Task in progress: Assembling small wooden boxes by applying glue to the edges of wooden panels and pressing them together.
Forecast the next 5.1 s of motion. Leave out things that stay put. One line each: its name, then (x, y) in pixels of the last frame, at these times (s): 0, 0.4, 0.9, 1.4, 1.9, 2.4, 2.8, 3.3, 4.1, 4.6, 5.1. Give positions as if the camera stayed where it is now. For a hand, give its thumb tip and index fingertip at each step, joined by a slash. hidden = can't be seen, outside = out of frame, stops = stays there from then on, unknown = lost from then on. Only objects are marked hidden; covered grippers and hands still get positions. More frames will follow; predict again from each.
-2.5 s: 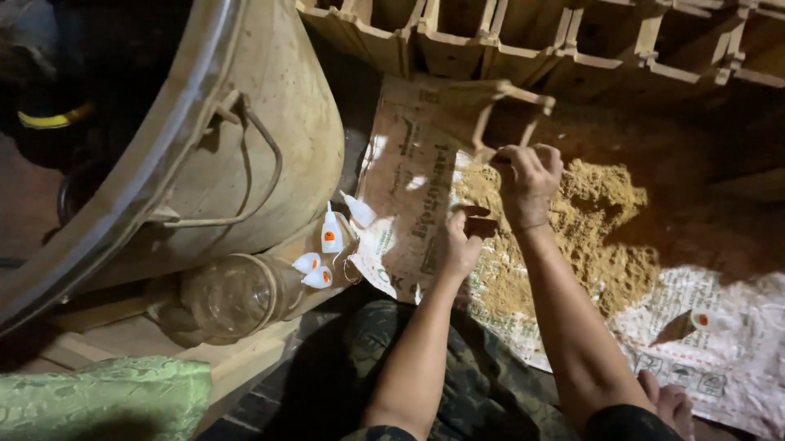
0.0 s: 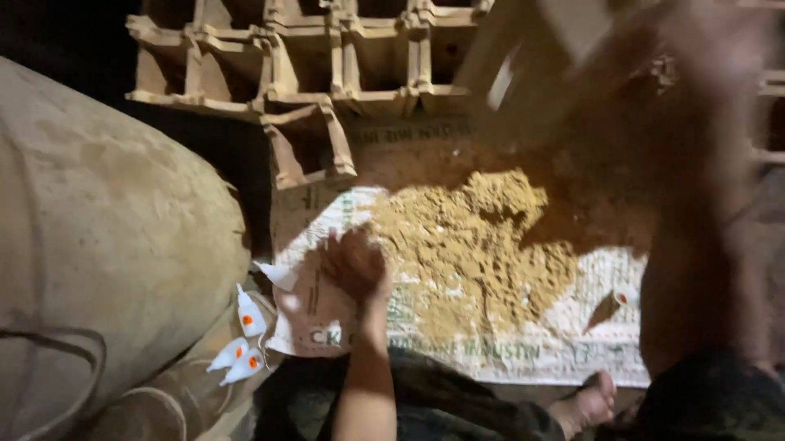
small open wooden box: (540, 64) (435, 324) (459, 327) (450, 344) (437, 283) (441, 293) (442, 296) (445, 300) (445, 304) (440, 293) (441, 294)
left hand: (380, 249)/(356, 232) (374, 272)/(383, 265) (418, 290)/(421, 315) (433, 333)/(438, 308) (399, 284)/(399, 277) (417, 288)/(416, 279) (419, 291)/(419, 288) (424, 298)/(424, 294) (431, 301)/(426, 302) (417, 294)/(413, 275) (417, 294)/(415, 275)
right hand: (557, 131)/(577, 52) (434, 348)/(434, 345) (406, 369)/(410, 340) (527, 268)/(530, 257) (507, 273)/(510, 274) (504, 299)/(506, 292) (497, 295)/(504, 281) (495, 301)/(501, 278) (498, 296)/(498, 274) (496, 281)/(497, 270) (474, 293)/(487, 265)

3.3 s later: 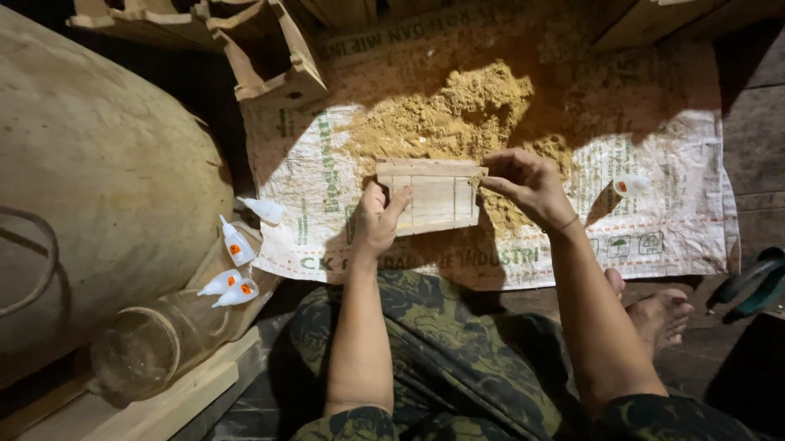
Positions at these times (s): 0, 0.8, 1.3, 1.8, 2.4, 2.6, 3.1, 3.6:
left hand: (407, 196)/(407, 194) (412, 196)/(408, 199) (402, 200)/(397, 183) (402, 199)/(398, 181) (399, 202)/(396, 185) (406, 210)/(397, 187) (410, 215)/(393, 190) (415, 217)/(400, 189)
right hand: (478, 183)/(482, 159) (480, 179)/(478, 153) (477, 164)/(478, 154) (457, 182)/(468, 150) (508, 156)/(504, 150) (512, 176)/(517, 178) (469, 173)/(465, 170) (464, 159)/(466, 154)

